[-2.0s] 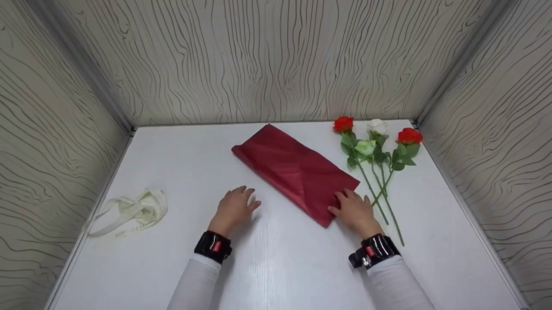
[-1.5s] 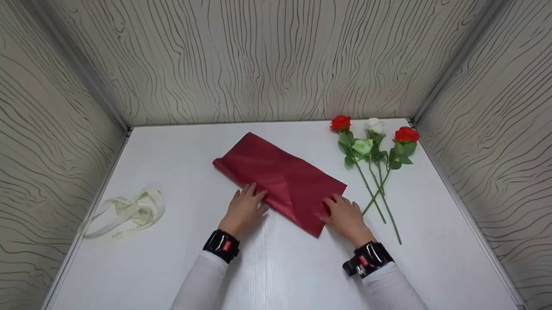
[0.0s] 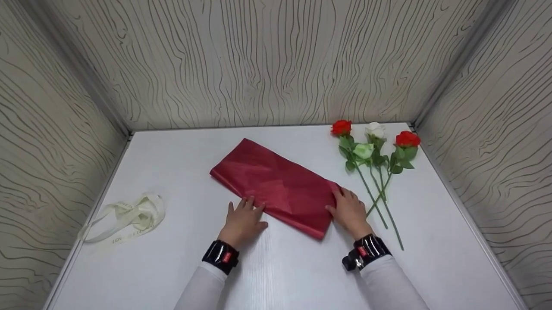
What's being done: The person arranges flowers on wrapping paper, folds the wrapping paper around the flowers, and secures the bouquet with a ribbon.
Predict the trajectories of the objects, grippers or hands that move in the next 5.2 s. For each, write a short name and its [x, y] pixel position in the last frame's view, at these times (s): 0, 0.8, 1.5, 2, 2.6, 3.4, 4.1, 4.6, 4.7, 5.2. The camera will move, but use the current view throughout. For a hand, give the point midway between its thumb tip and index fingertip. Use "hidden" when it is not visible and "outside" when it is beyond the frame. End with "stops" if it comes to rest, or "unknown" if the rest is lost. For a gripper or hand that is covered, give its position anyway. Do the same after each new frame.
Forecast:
dark red wrapping paper: [276, 187] [276, 188] [278, 182] [278, 187] [271, 186] [269, 188] [274, 195] stops
left hand: [273, 221] [271, 213] [284, 204] [264, 208] [235, 239] [238, 229] [248, 216] [247, 224] stops
right hand: [335, 203] [326, 200] [301, 220] [317, 218] [317, 214] [316, 216] [331, 213] [333, 214] unknown

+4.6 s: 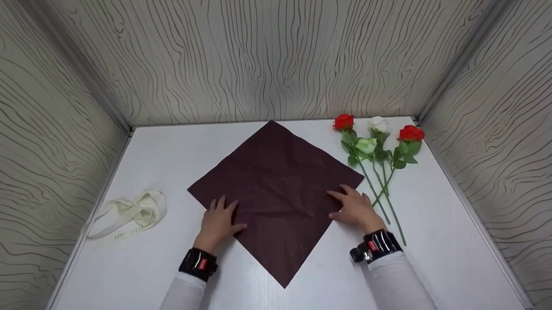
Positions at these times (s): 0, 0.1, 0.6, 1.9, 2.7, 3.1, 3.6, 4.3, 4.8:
red rose: [353, 148] [353, 148] [353, 148] [353, 148] [349, 150] [343, 154] [329, 127] [277, 136] [270, 140]

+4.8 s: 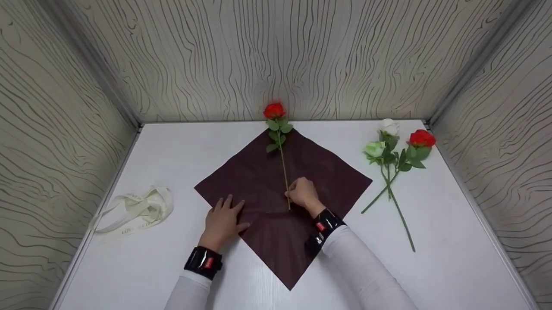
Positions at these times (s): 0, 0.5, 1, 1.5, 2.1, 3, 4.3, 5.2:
white rose: [388, 148] [388, 148] [388, 148] [388, 148] [388, 148] [388, 148] [390, 146] [360, 134]
right hand: [293, 201] [290, 202] [291, 203] [314, 191] [405, 196] [399, 201] [391, 190] [358, 186]

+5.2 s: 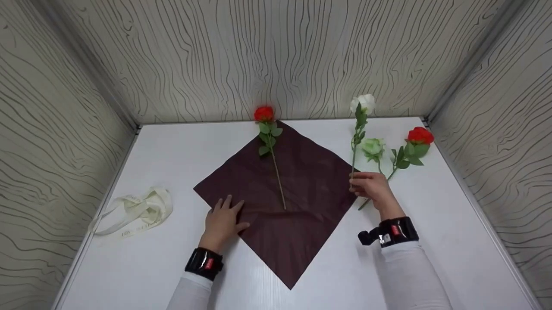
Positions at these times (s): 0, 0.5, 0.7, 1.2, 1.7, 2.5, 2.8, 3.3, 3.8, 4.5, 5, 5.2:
white rose: [358, 133] [310, 145] [294, 153] [285, 158] [279, 159] stops
right hand: [357, 185] [320, 194] [309, 200] [299, 201] [291, 202] [293, 201] [328, 191] [405, 205] [407, 222] [410, 230] [409, 226] [406, 223]

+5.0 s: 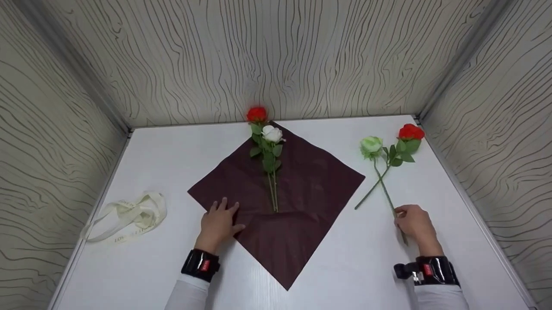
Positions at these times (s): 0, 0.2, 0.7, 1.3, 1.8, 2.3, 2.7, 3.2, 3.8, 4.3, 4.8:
pale green rose: [379, 174] [379, 174] [361, 174] [338, 173] [303, 178] [299, 147] [294, 144] [288, 152] [282, 154] stops
right hand: [403, 224] [400, 220] [381, 220] [356, 221] [326, 227] [310, 195] [302, 182] [298, 185] [290, 186] [286, 190] [322, 180]

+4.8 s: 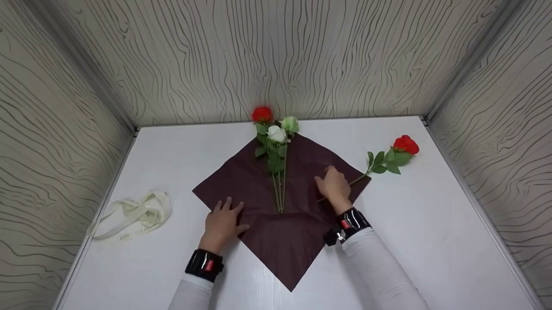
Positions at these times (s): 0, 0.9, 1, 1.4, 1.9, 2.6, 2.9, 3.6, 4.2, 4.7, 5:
red rose: [377, 164] [378, 166] [378, 165] [375, 161] [377, 162] [328, 145] [307, 141] [298, 140] [290, 143] stops
right hand: [327, 182] [357, 194] [357, 195] [364, 197] [365, 197] [330, 190] [313, 186] [304, 183] [298, 182] stops

